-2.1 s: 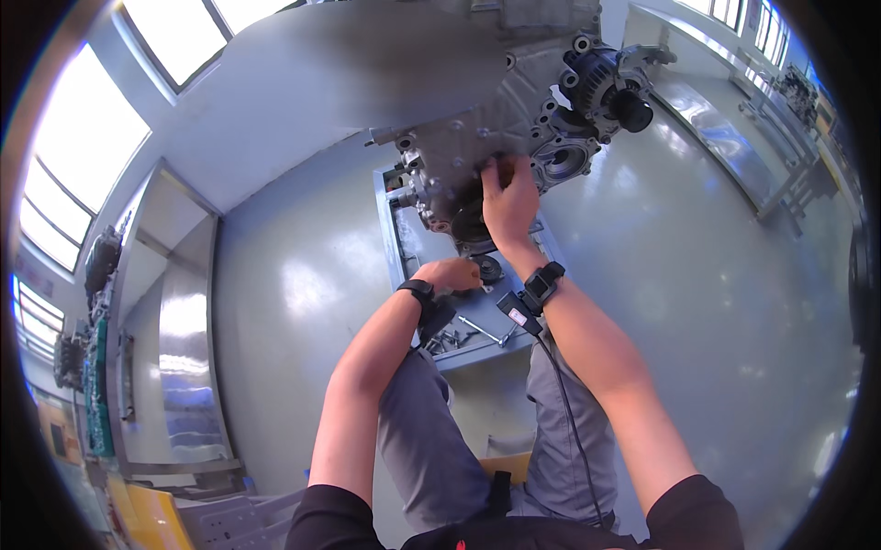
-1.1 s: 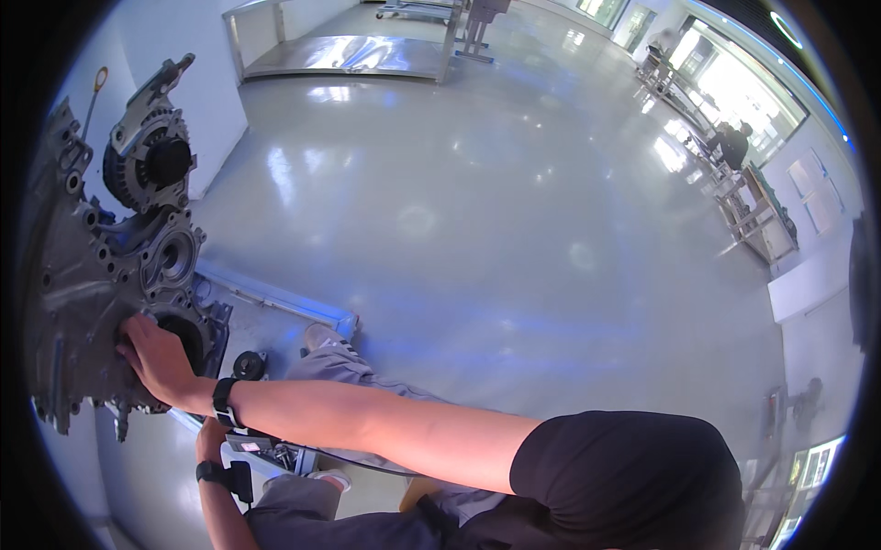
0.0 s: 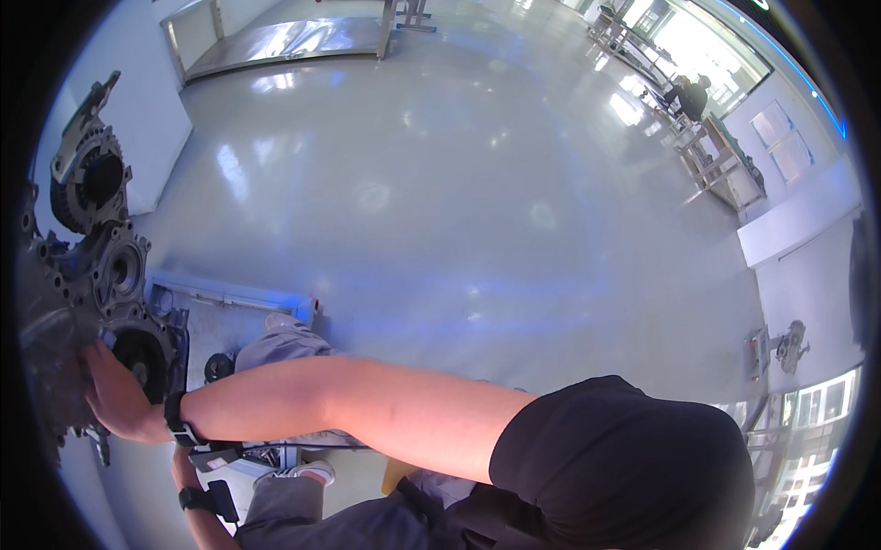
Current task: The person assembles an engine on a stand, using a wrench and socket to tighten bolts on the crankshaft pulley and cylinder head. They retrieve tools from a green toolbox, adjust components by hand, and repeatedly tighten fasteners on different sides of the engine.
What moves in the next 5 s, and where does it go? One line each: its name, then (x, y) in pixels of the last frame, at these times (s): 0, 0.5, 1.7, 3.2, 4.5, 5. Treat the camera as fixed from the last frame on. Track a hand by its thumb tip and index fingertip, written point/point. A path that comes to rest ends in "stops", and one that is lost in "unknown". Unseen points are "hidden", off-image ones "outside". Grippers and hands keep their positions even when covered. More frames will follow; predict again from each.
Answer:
left hand: (189, 442)/(191, 433) (218, 436)/(214, 424) (219, 396)/(218, 395) (217, 402)/(212, 398) (215, 398)/(212, 393) (213, 395)/(210, 393)
right hand: (95, 383)/(88, 356) (90, 364)/(87, 352) (92, 347)/(106, 349) (91, 343)/(105, 350) (91, 346)/(103, 358) (90, 345)/(104, 359)

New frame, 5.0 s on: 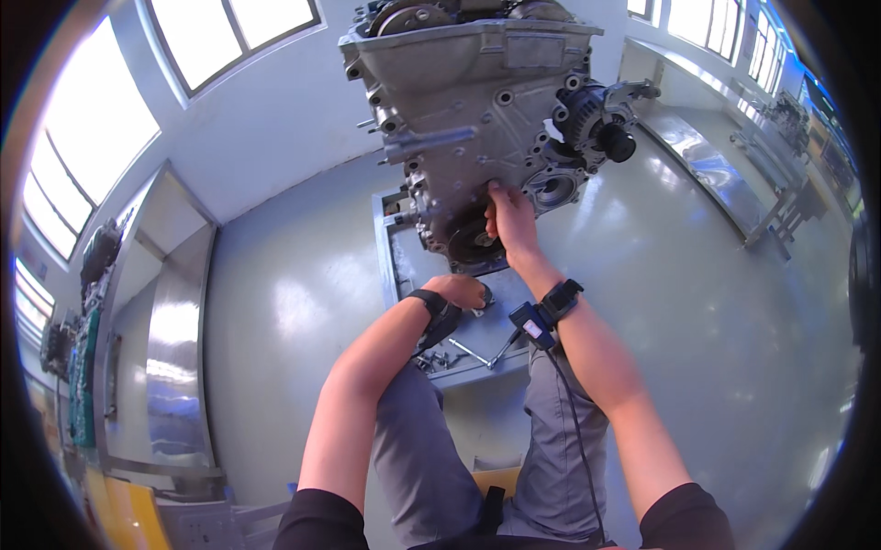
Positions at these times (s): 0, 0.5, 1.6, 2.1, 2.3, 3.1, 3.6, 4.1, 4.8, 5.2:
small dark metal bolt: (490, 184) (494, 182) (495, 181) (491, 185) (494, 180) (496, 188) (491, 186) (490, 186) (499, 186) (493, 224)
right hand: (498, 184)/(487, 200) (498, 182)/(491, 197) (496, 182)/(492, 195) (496, 185)/(489, 197) (502, 185)/(493, 194) (505, 184)/(493, 193) (494, 184)/(491, 194) (492, 186)/(489, 191) (510, 186)/(502, 198) (509, 222)/(509, 236)

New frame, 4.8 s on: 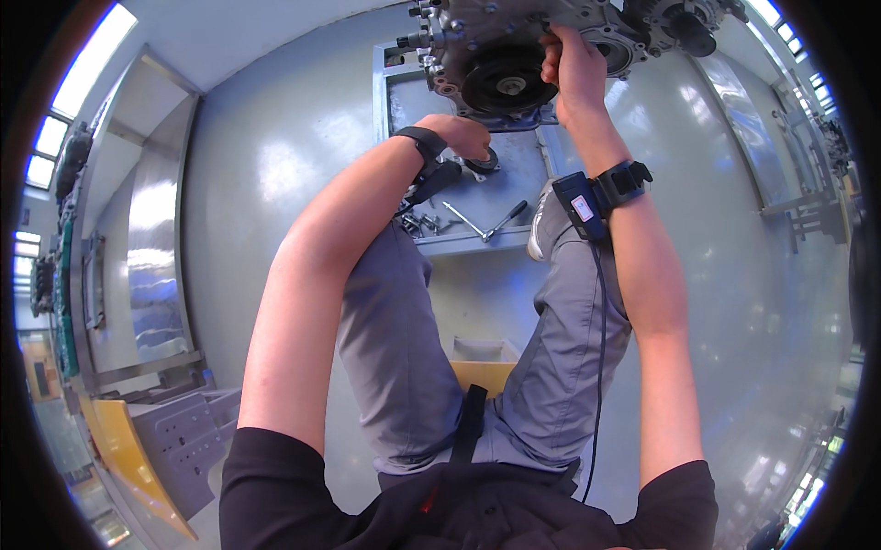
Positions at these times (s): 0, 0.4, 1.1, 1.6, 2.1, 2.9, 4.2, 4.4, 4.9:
small dark metal bolt: (545, 27) (530, 68) (500, 162) hidden hidden hidden hidden hidden hidden
left hand: (484, 158)/(479, 153) (494, 155)/(494, 146) (497, 157)/(488, 167) (420, 187)/(416, 185) (435, 183)/(430, 181) (470, 166)/(464, 165) (460, 163)/(454, 160) (456, 163)/(451, 157) (478, 317)/(470, 305)
right hand: (560, 30)/(546, 42) (552, 70)/(547, 87) (520, 162)/(524, 163) (530, 171)/(530, 170) (513, 156)/(515, 154) (503, 94)/(505, 116) (508, 88)/(505, 109) (499, 98)/(508, 111) (510, 256)/(511, 245)

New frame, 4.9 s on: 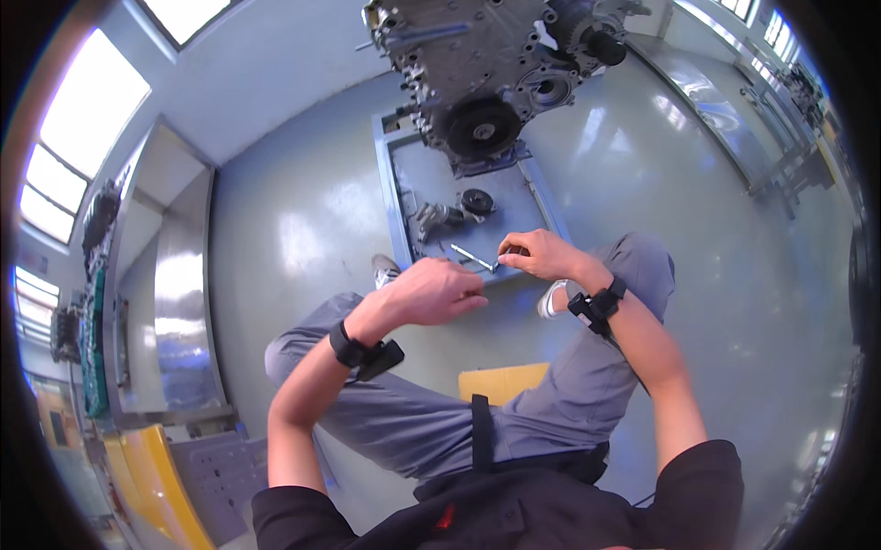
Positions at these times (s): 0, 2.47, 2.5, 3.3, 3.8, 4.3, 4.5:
silver combination wrench: hidden hidden hidden (94, 330) (94, 330) (80, 346) (66, 339)
left hand: (483, 307)/(477, 300) (84, 349)/(88, 355) (84, 352)/(87, 357) (88, 365)/(89, 369) (90, 367)/(88, 370) (80, 361)/(78, 366) (63, 346)/(64, 351)
right hand: (504, 262)/(505, 256) (179, 210)/(185, 213) (177, 210)/(182, 213) (132, 269)/(137, 273) (131, 287)/(137, 292) (138, 297)/(142, 302) (145, 292)/(149, 297)

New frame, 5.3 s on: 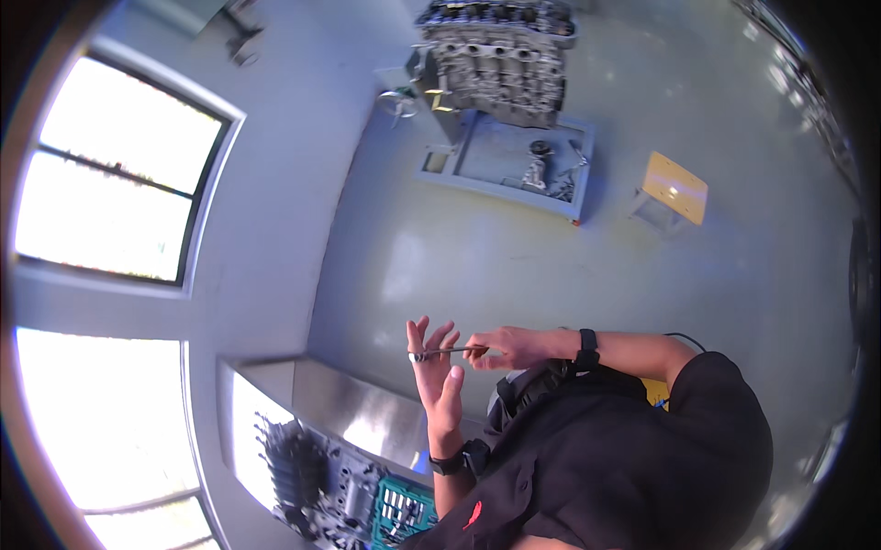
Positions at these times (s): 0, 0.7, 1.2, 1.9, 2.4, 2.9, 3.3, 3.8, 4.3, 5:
silver combination wrench: (449, 351) (629, 176) (600, 148) (591, 126) (562, 129) (561, 131) (554, 146) (556, 143) (554, 136) (558, 132)
left hand: (459, 373)/(416, 327) (522, 164)/(523, 153) (543, 57)/(547, 53) (564, 37)/(567, 31) (549, 35)/(553, 31) (547, 36)/(551, 36) stops
right hand: (480, 368)/(472, 359) (623, 184)/(615, 195) (608, 141)/(610, 157) (598, 115)/(599, 124) (567, 123)/(565, 127) (566, 115)/(565, 123) (557, 136)/(558, 139) (557, 128)/(558, 135) (558, 121)/(556, 126) (560, 116)/(558, 130)

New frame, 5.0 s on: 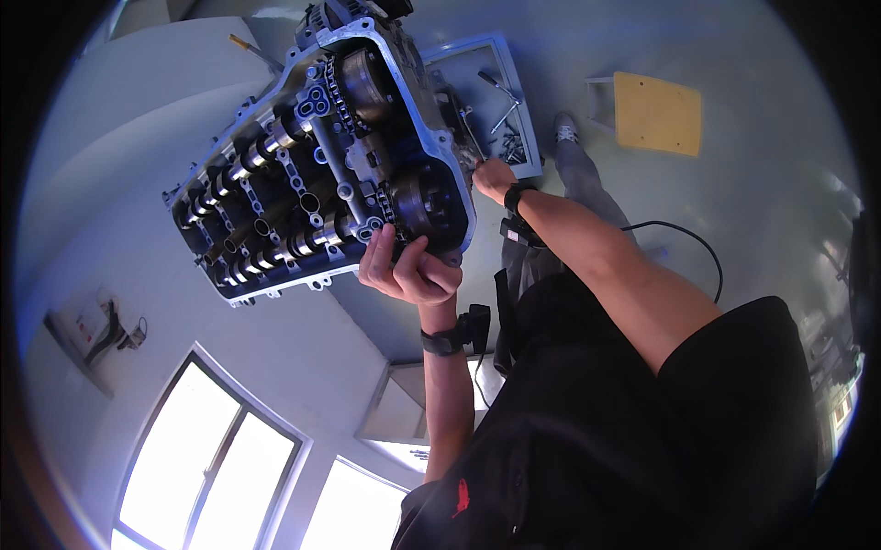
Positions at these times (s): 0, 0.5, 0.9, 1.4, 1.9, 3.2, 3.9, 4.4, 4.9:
left hand: (419, 256)/(419, 242) (433, 267)/(436, 253) (443, 263)/(445, 250) (448, 269)/(453, 261) (452, 271)/(455, 264) (520, 283)/(515, 280) (583, 314)/(585, 308) (575, 244)/(574, 237) (625, 259)/(627, 253)
right hand: (474, 159)/(484, 178) (489, 174)/(488, 178) (496, 182)/(499, 187) (497, 182)/(502, 188) (492, 176)/(500, 182) (490, 168)/(493, 174) (480, 158)/(485, 175) (486, 187)/(490, 182) (486, 137)/(491, 156)

